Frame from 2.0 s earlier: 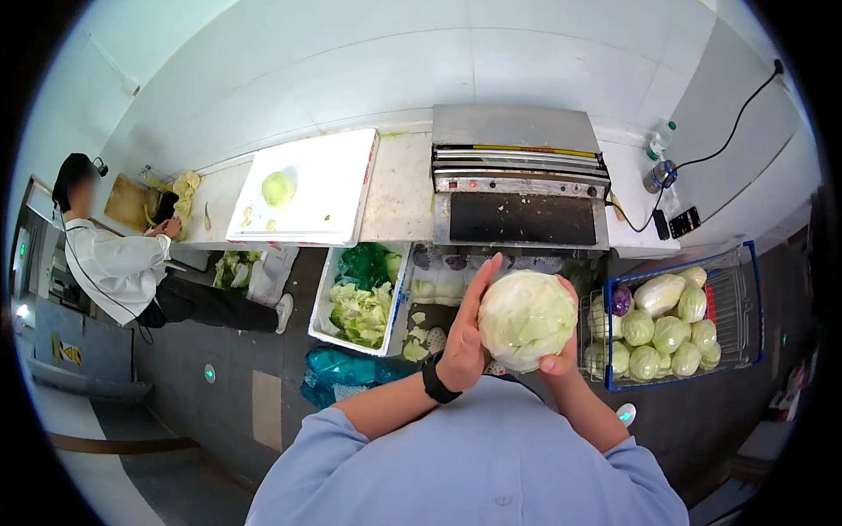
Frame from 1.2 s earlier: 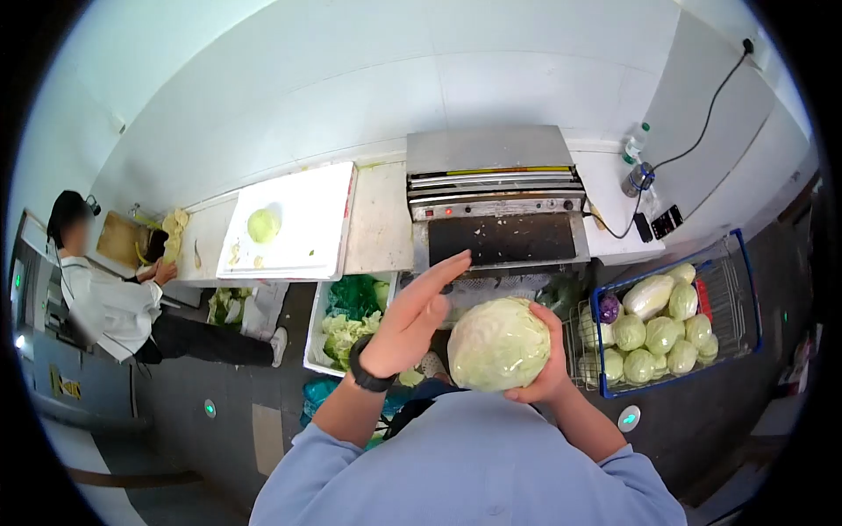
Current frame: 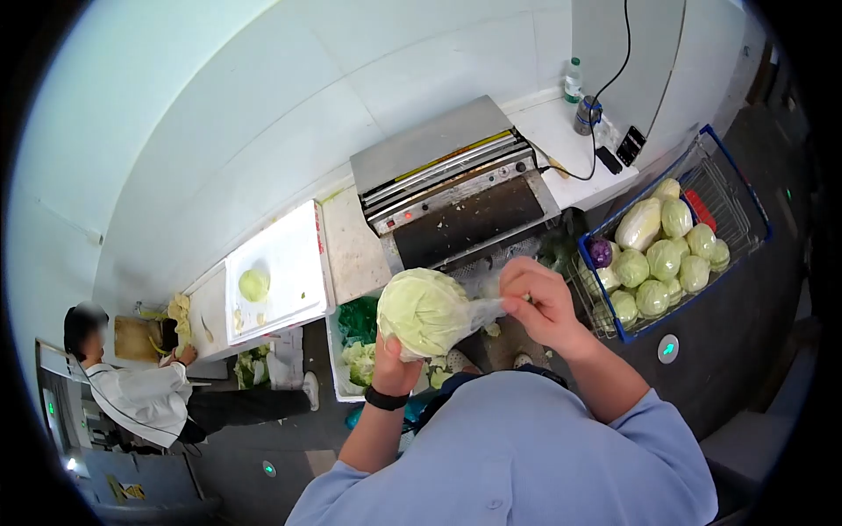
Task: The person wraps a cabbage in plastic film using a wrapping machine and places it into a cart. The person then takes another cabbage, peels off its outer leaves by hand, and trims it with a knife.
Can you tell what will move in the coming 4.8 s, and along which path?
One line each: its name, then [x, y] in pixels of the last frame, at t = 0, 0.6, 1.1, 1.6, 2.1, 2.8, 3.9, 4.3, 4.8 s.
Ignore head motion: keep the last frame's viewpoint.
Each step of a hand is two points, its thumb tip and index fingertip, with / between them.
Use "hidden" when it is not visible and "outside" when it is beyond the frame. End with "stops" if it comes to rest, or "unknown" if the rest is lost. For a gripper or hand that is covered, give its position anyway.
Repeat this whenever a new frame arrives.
film-wrapped green cabbage: [424, 312] [425, 316] [429, 309] [417, 296] [401, 303] [453, 318] [404, 274] [369, 283] [441, 277]
left hand: [389, 338]/[407, 294] [375, 351]/[407, 302] [370, 332]/[408, 288] [358, 317]/[408, 276] [341, 330]/[376, 276] [450, 376]/[405, 284] [350, 263]/[370, 245] [311, 261]/[349, 242] [412, 241]/[449, 249]
right hand: [498, 307]/[507, 301] [477, 279]/[476, 293] [485, 270]/[466, 282] [497, 281]/[462, 302] [479, 278]/[471, 273] [497, 279]/[464, 276] [379, 300]/[409, 235] [360, 310]/[353, 237] [436, 305]/[454, 235]

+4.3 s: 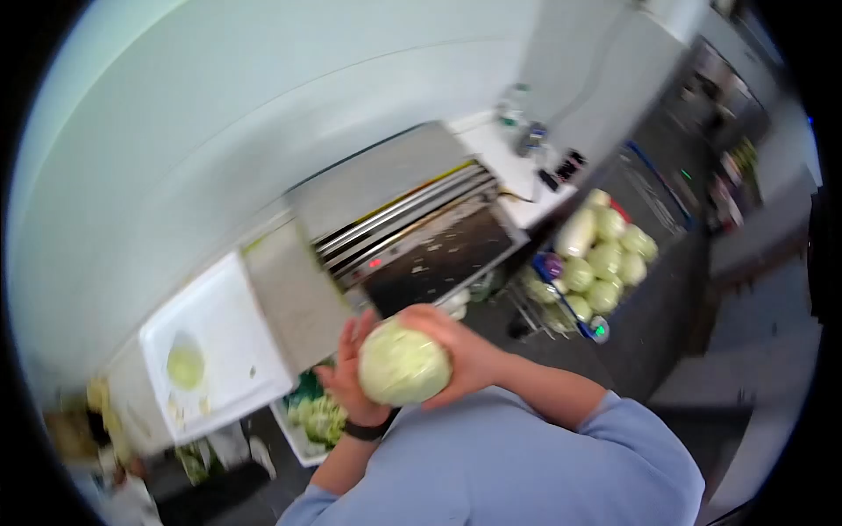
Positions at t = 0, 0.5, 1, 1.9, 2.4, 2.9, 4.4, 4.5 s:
film-wrapped green cabbage: [403, 363] [475, 334] [568, 288] [580, 294] stops
left hand: [325, 357]/[363, 319] [442, 303]/[476, 303] [559, 255]/[571, 269] [567, 290]/[560, 295] [578, 277]/[576, 280] [548, 292]/[529, 274] [175, 372]/[167, 371] [164, 363]/[154, 367]
right hand: [428, 403]/[401, 320] [507, 369]/[513, 294] [593, 303]/[601, 255] [581, 308]/[598, 284] [604, 279]/[614, 258] [553, 307]/[541, 282] [466, 358]/[471, 354] [467, 367]/[473, 365]

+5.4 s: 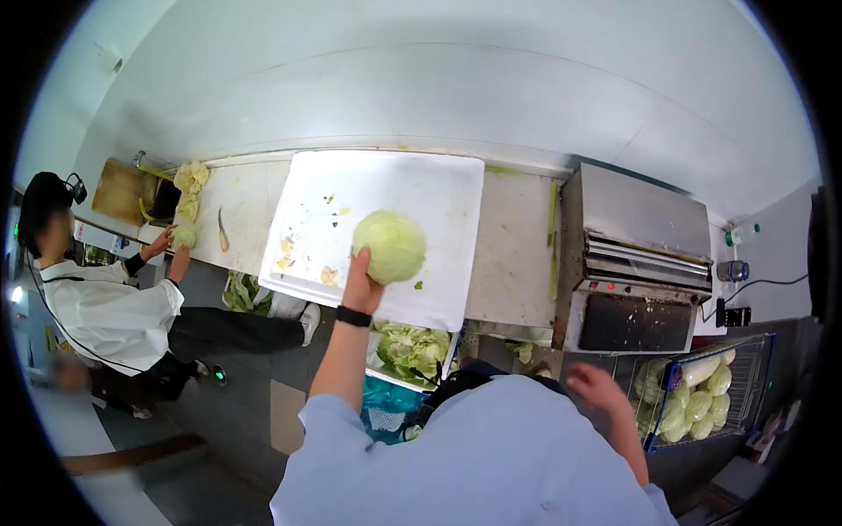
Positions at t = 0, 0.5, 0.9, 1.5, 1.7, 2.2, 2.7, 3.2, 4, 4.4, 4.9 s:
unwrapped green cabbage: [389, 246] [707, 344] [723, 335] [730, 349] [708, 349] [687, 347] [686, 348] [684, 345] [674, 337] [664, 329] [673, 334]
torn cabbage leaf: hidden hidden hidden hidden hidden hidden hidden hidden [633, 361] [516, 361] hidden
left hand: [364, 247]/[372, 234] [659, 338]/[662, 325] [692, 347]/[688, 327] [702, 359]/[709, 319] [682, 355]/[688, 322] [660, 337]/[667, 329] [659, 337]/[669, 333] [652, 347]/[661, 342] [616, 365]/[630, 363] [521, 369]/[524, 357] [647, 351]/[664, 338]
right hand: [569, 385]/[570, 371] [679, 387]/[710, 304] [731, 342]/[703, 319] [680, 368]/[721, 334] [659, 368]/[692, 334] [647, 365]/[668, 327] [669, 341]/[666, 323] [666, 333]/[659, 318] [659, 335]/[664, 311] [663, 324]/[666, 306] [663, 320]/[666, 303]

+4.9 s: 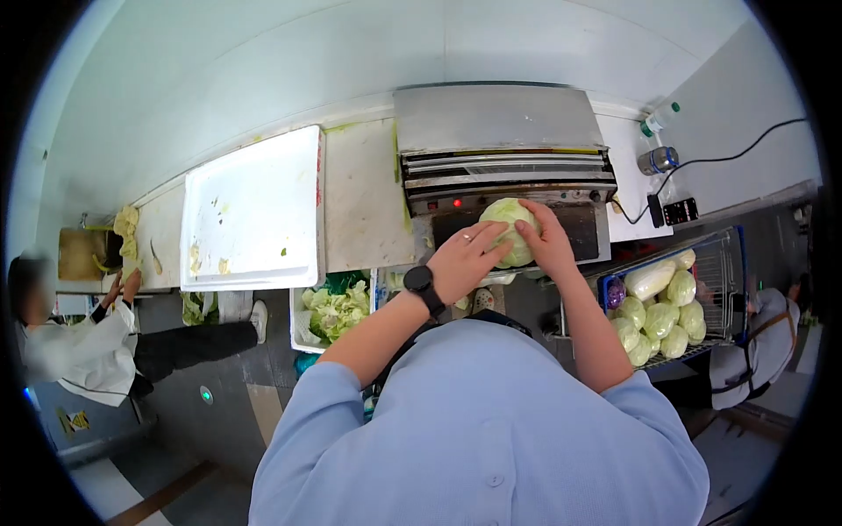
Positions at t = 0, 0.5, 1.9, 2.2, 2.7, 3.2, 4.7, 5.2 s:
left hand: [490, 262]/[507, 242] [484, 266]/[494, 259] [506, 251]/[503, 223] [513, 246]/[519, 223] [512, 238]/[504, 225] [479, 230]/[473, 227] [501, 238]/[490, 229] [496, 238]/[482, 219]
right hand: [518, 223]/[523, 202] [520, 222]/[526, 201] [511, 272]/[537, 208] [514, 276]/[542, 211] [511, 275]/[534, 211] [514, 273]/[536, 210] [509, 285]/[525, 220] [510, 278]/[521, 222]

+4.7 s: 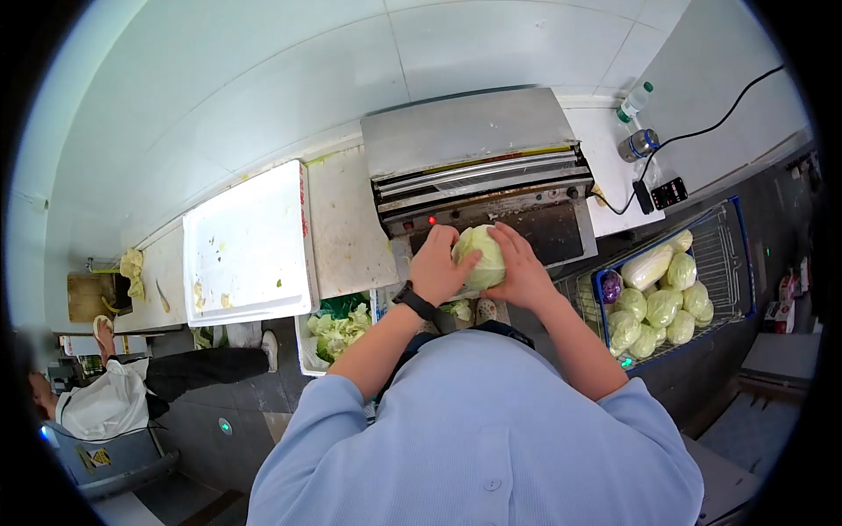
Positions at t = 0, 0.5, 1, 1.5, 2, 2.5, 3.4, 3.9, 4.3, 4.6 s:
unwrapped green cabbage: [479, 256] [482, 254] [491, 252] [490, 249] [504, 250] [513, 251] [514, 252] [515, 253] [512, 253] [506, 245]
small cabbage leaf scrap: hidden hidden hidden hidden hidden hidden [471, 241] [472, 242] [389, 302] hidden
left hand: [470, 249]/[458, 242] [466, 250]/[450, 233] [466, 252]/[480, 236] [476, 249]/[473, 232] [479, 246]/[487, 236] [506, 254]/[511, 224] [483, 245]/[481, 237] [475, 247]/[481, 237] [389, 306]/[390, 298] [338, 339]/[326, 334]
right hand: [487, 294]/[493, 229] [486, 287]/[489, 231] [485, 285]/[491, 227] [487, 285]/[497, 226] [503, 282]/[510, 228] [519, 281]/[517, 229] [520, 286]/[519, 234] [522, 287]/[522, 236] [518, 285]/[519, 234] [510, 272]/[517, 218]

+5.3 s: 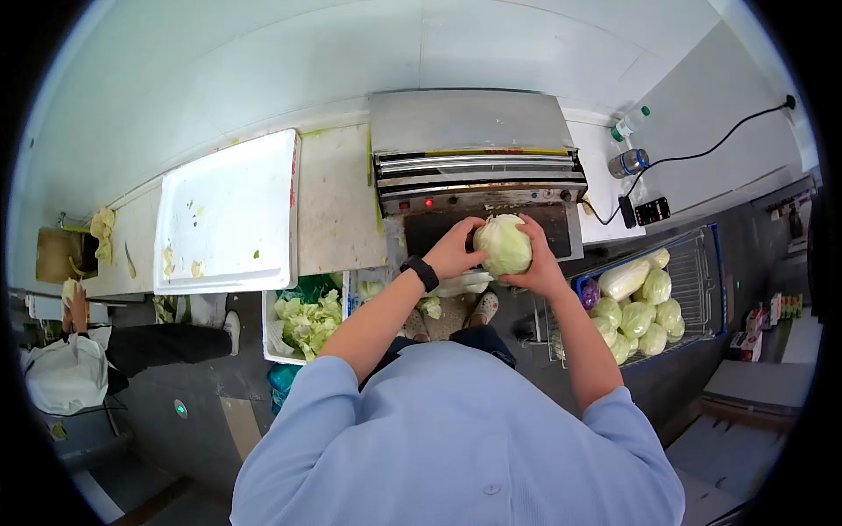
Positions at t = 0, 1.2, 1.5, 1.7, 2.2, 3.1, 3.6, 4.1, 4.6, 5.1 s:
unwrapped green cabbage: [503, 245] [507, 246] [509, 248] [507, 245] [508, 247] [510, 246] [485, 269] [413, 288] [396, 291] [392, 296]
left hand: [485, 254]/[486, 223] [484, 252]/[489, 227] [485, 248]/[492, 225] [477, 246]/[482, 227] [488, 239]/[490, 225] [482, 240]/[487, 219] [468, 297]/[453, 232] [406, 309]/[369, 278] [379, 301]/[352, 288] [368, 289]/[348, 308]
right hand: [503, 280]/[518, 227] [505, 283]/[521, 230] [507, 284]/[522, 231] [506, 281]/[522, 228] [504, 282]/[522, 230] [509, 278]/[528, 225] [522, 302]/[500, 213] [453, 327]/[425, 229] [435, 333]/[406, 234] [433, 336]/[399, 238]

